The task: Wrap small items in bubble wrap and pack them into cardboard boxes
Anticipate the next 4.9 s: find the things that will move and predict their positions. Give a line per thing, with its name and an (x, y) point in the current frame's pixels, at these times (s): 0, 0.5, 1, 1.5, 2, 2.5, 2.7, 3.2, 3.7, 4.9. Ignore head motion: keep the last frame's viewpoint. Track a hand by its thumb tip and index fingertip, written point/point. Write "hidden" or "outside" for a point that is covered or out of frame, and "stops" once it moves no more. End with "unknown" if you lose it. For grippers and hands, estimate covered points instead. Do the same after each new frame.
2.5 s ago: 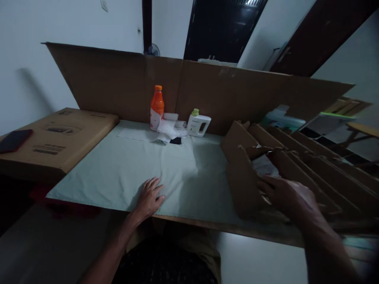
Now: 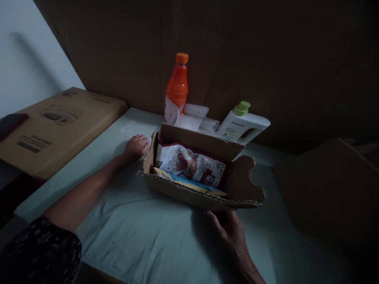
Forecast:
cardboard box with snack packets: (198, 172) (196, 175) (195, 180) (188, 166) (182, 169) stops
short bubble wrap strip: (135, 130) (110, 167) (109, 165) (109, 165) (113, 164) (142, 281) (141, 276) (152, 241) (151, 243) (150, 258)
left hand: (147, 145)/(148, 147) (107, 182)/(115, 162) (159, 199)/(161, 187) (151, 186)/(150, 164) (118, 188)/(124, 189) outside outside (131, 266)/(144, 228) (128, 264)/(141, 233) (131, 275)/(142, 255)
right hand: (208, 210)/(211, 207) (205, 211)/(209, 201) (208, 220)/(209, 218) (208, 211)/(214, 183) (207, 228)/(208, 204) (168, 245)/(175, 213) (174, 251)/(170, 225) (162, 278)/(164, 248) outside/(161, 272) outside/(155, 274)

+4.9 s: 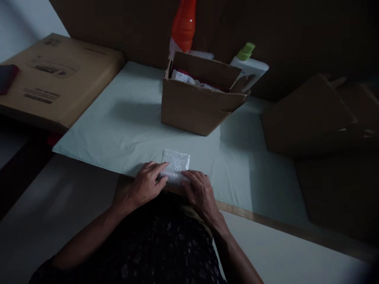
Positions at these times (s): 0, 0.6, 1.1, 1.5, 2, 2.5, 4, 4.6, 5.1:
cardboard box with snack packets: (199, 96) (199, 96) (199, 96) (199, 96) (207, 92) (209, 88) (158, 119) (138, 98) (50, 21)
short bubble wrap strip: (175, 168) (172, 172) (176, 176) (192, 167) (228, 68) (188, 100) (156, 124) (156, 124) hidden
left hand: (165, 175)/(170, 165) (167, 180)/(168, 169) (176, 176)/(174, 170) (179, 153)/(178, 141) (173, 106)/(182, 103) (178, 96)/(184, 92) (145, 153)/(118, 128) (133, 130)/(105, 105) (82, 74)/(37, 48)
right hand: (184, 182)/(180, 174) (180, 176)/(178, 171) (181, 183)/(180, 178) (201, 170)/(199, 167) (238, 76)/(236, 77) (198, 101)/(196, 100) (187, 128)/(188, 114) (169, 108)/(171, 95) (140, 120)/(136, 101)

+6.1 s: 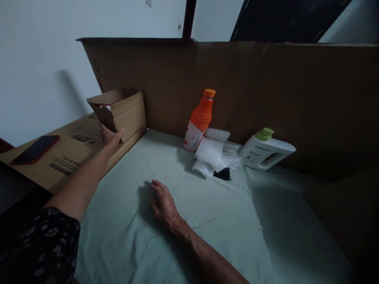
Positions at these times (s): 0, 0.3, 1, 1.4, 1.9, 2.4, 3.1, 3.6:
cardboard box with snack packets: (120, 116) (121, 116) (135, 128) stops
left hand: (124, 130)/(99, 123) (125, 131)/(107, 130) unknown
right hand: (153, 201)/(147, 186) (152, 201)/(147, 187) (142, 205)/(144, 198) (212, 272)/(207, 253) outside/(241, 256) outside/(241, 258) outside outside

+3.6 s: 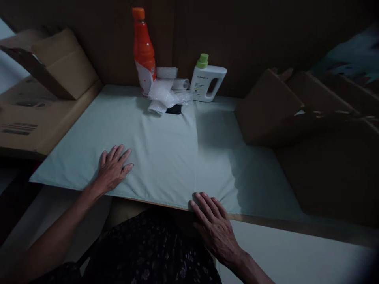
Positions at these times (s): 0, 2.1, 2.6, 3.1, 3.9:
cardboard box with white carton: (275, 108) (286, 108) (222, 148) (215, 134) (197, 107)
right hand: (198, 217)/(189, 201) (287, 94)/(290, 111) (300, 168)/(307, 143) (222, 153)/(224, 151) (205, 133)/(206, 128)

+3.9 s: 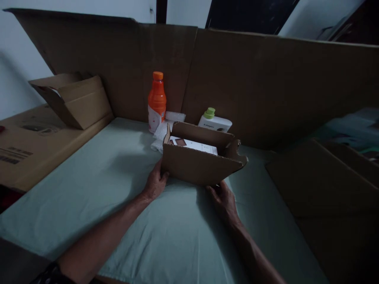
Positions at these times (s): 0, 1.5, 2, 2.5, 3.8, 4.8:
cardboard box with white carton: (200, 156) (196, 157) (188, 153) stops
long bubble wrap strip: (172, 120) (178, 118) (114, 105) (117, 215) (141, 204) (161, 274)
left hand: (167, 172)/(167, 159) (177, 118)/(180, 117) (96, 98)/(96, 84) (118, 195)/(124, 195) (135, 199)/(146, 192) (132, 231)/(135, 202)
right hand: (208, 186)/(209, 179) (216, 185)/(211, 178) (216, 186)/(212, 176) (216, 190)/(211, 176) (177, 221)/(179, 184) (165, 280)/(169, 259)

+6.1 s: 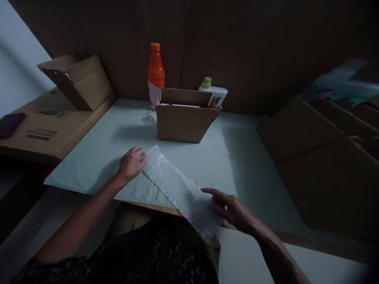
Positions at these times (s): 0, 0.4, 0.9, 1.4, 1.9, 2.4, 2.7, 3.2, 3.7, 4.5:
long bubble wrap strip: (179, 192) (178, 201) (178, 187) (178, 179) (177, 177) (179, 181) (179, 178) (178, 175) (179, 186) (178, 191)
left hand: (144, 157)/(146, 158) (174, 149)/(178, 138) (159, 223)/(169, 199) (166, 197)/(168, 179) (169, 209)/(174, 197) (167, 197)/(171, 189) (169, 202)/(172, 191) (168, 183)/(170, 175) (169, 189)/(172, 178) (175, 192)/(175, 183)
right hand: (209, 204)/(200, 191) (191, 241)/(183, 237) (199, 224)/(188, 212) (196, 224)/(192, 211) (189, 209)/(182, 207) (189, 209)/(186, 202) (185, 204)/(178, 198) (184, 200)/(180, 189) (188, 199)/(185, 188) (184, 197)/(186, 179)

